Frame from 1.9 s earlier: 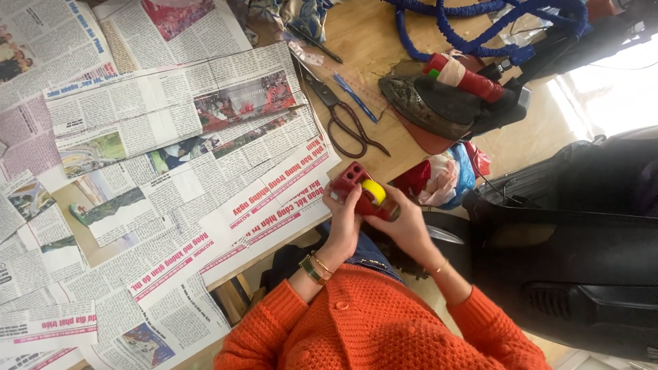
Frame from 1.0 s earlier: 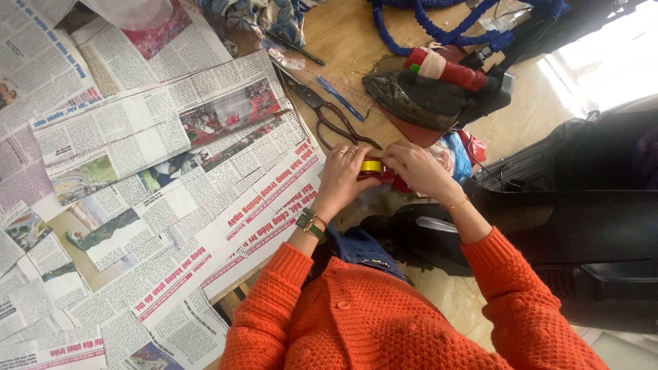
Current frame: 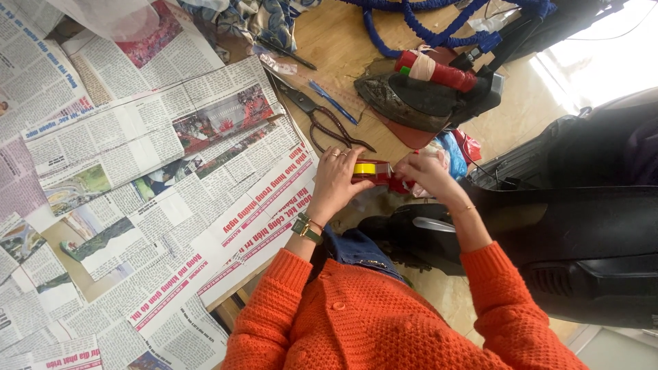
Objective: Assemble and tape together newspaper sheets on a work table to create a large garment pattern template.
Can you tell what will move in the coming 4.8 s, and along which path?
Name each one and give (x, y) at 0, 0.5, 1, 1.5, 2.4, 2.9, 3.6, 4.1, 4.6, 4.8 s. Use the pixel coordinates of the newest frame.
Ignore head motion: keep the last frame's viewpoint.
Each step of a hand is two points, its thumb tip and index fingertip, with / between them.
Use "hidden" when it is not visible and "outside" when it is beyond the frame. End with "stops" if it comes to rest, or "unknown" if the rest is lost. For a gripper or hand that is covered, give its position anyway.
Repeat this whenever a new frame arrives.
piece of clear tape: (392, 170) (388, 182) (366, 198) (249, 300) (150, 322) (118, 351) outside outside outside outside
left hand: (373, 185)/(364, 151) (371, 185)/(363, 150) (359, 208)/(338, 181) (248, 307)/(250, 304) outside unknown
right hand: (399, 165)/(396, 167) (389, 181)/(388, 184) (359, 208)/(356, 207) (255, 303)/(250, 297) (156, 323)/(154, 326) (128, 353)/(120, 353) outside outside/(115, 362) (97, 369)/(84, 351) outside/(65, 356)

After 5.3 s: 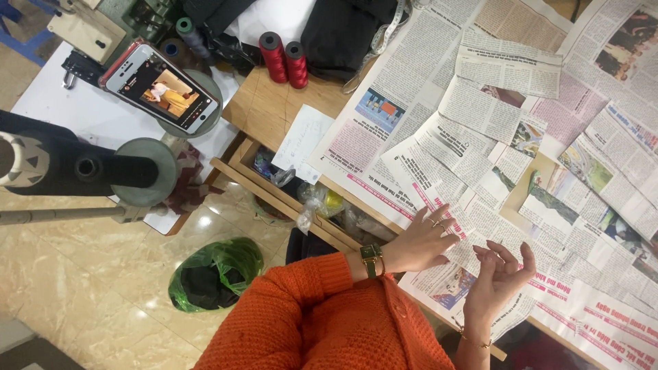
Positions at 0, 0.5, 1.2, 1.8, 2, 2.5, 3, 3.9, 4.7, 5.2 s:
piece of clear tape: (474, 248) (496, 271) (466, 277) (477, 253) (470, 243) (443, 244) (442, 245) (437, 241) stops
left hand: (445, 263)/(457, 240) (433, 274)/(453, 251) (430, 261)/(451, 241) (428, 250)/(444, 237) (427, 245)/(441, 237) (425, 244)/(446, 243) (422, 252)/(441, 249) (439, 257)/(450, 241) outside outside
right hand: (492, 255)/(519, 246) (507, 283)/(538, 274) (485, 298)/(505, 282) (483, 253)/(482, 256) (476, 246)/(470, 251) (452, 242)/(453, 249) (443, 242)/(453, 245) (566, 323)/(591, 320) outside outside

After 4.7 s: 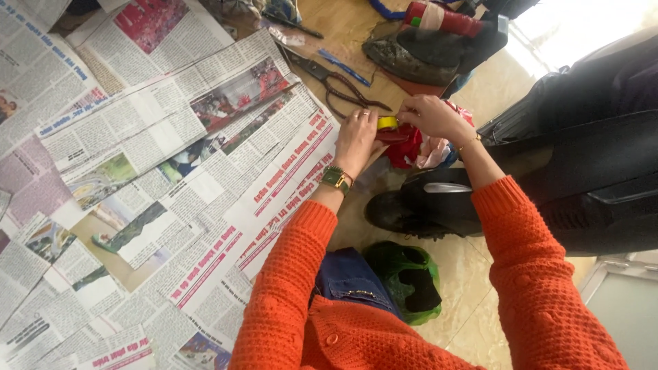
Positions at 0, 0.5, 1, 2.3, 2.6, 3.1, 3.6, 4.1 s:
piece of clear tape: hidden (411, 125) (392, 176) (178, 331) (186, 312) (162, 298) (154, 308) (150, 312)
left hand: (377, 147)/(375, 115) (380, 152)/(374, 119) (389, 144)/(377, 110) outside/(147, 354) (130, 347)/(114, 327) (99, 328)/(59, 317) (55, 316)/(14, 298) (70, 305)/(17, 290)
right hand: (398, 119)/(402, 118) (414, 124)/(410, 124) (400, 173)/(396, 177) (183, 332)/(180, 331) (190, 312)/(187, 308) (166, 299)/(164, 296) (158, 308)/(154, 305) (156, 315)/(153, 311)

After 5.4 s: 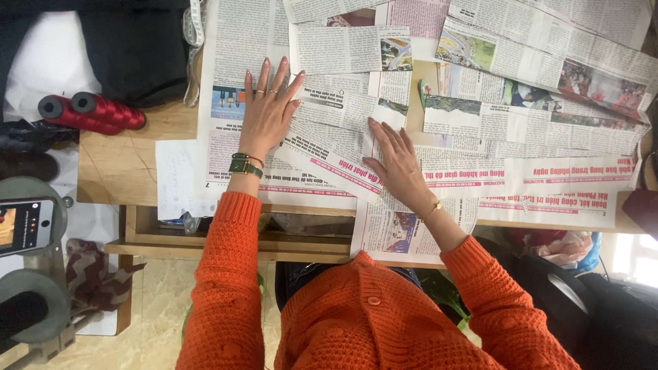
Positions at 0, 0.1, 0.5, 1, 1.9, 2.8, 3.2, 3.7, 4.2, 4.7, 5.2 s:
left hand: (298, 100)/(303, 71) (297, 102)/(303, 73) (298, 103)/(299, 73) (286, 98)/(292, 72) (374, 128)/(389, 114) (374, 128)/(389, 114) (375, 128)/(389, 114) (374, 128)/(390, 114) (376, 127)/(390, 113) (376, 129)/(394, 110) (581, 212)/(632, 191)
right hand: (364, 158)/(372, 121) (362, 159)/(370, 123) (363, 159)/(371, 122) (376, 149)/(385, 116) (400, 137)/(410, 102) (400, 130)/(405, 127) (398, 136)/(406, 125) (397, 121)/(420, 102) (391, 153)/(418, 114) (489, 204)/(518, 181) outside

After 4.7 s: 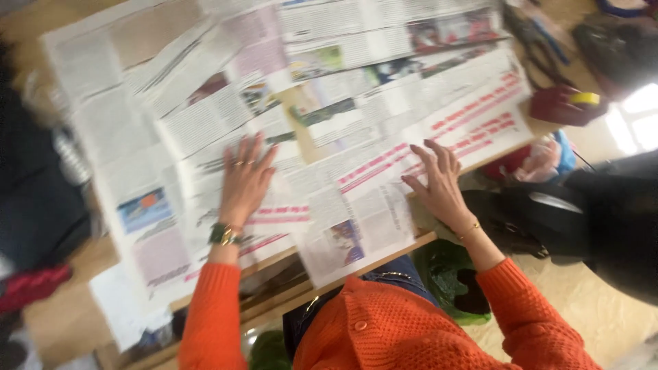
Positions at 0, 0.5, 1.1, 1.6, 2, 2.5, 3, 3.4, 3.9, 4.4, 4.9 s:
red tape dispenser with yellow roll: (566, 106) (566, 106) (548, 112) (550, 112) (546, 113) (549, 105) stops
piece of clear tape: hidden hidden hidden (566, 118) (546, 165) (538, 157) (420, 155) (314, 170) (326, 143) (338, 142) (285, 115)
left hand: (272, 169)/(277, 146) (485, 141)/(508, 103) (543, 131)/(546, 98) (545, 128)/(546, 97) (546, 125)/(545, 96) (585, 133)/(568, 108) (423, 157)/(413, 158) (309, 174)/(309, 175) (277, 161)/(266, 142) (256, 142)/(243, 115) (255, 148)/(244, 121)
right hand: (403, 178)/(412, 146) (579, 108)/(582, 92) (577, 103)/(582, 102) (568, 118)/(562, 125) (557, 165)/(546, 168) (545, 158)/(539, 156) (426, 153)/(422, 155) (321, 173)/(314, 147) (332, 145)/(329, 145) (348, 148)/(342, 137) (298, 117)/(295, 89)

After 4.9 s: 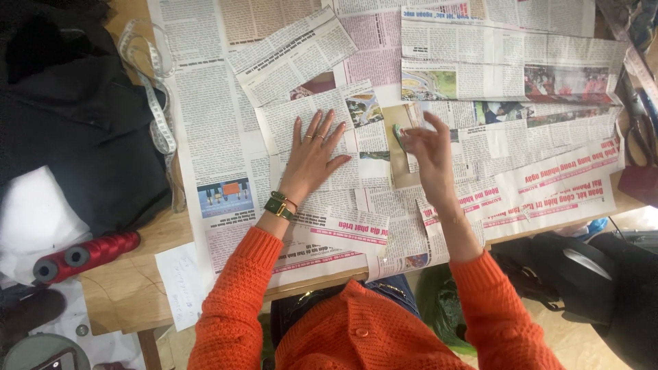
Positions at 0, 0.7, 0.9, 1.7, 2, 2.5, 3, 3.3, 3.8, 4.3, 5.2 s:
piece of clear tape: (403, 135) (381, 102) (382, 105) (384, 108) (357, 103) hidden hidden hidden hidden hidden (386, 98)
left hand: (352, 156)/(345, 124) (323, 163)/(309, 125) (322, 163)/(309, 125) (320, 166)/(312, 131) (318, 166)/(314, 133) (316, 169)/(310, 130) (315, 169)/(310, 131) (315, 169)/(312, 132) (298, 172)/(287, 131) (282, 159)/(277, 138) (360, 124)/(372, 112)
right hand: (416, 140)/(424, 113) (392, 107)/(396, 82) (395, 107)/(399, 83) (397, 109)/(402, 84) (363, 112)/(361, 76) (342, 102)/(332, 64) (342, 104)/(333, 68) (358, 97)/(365, 57) (347, 118)/(357, 75) (348, 121)/(356, 77) (392, 101)/(391, 96)

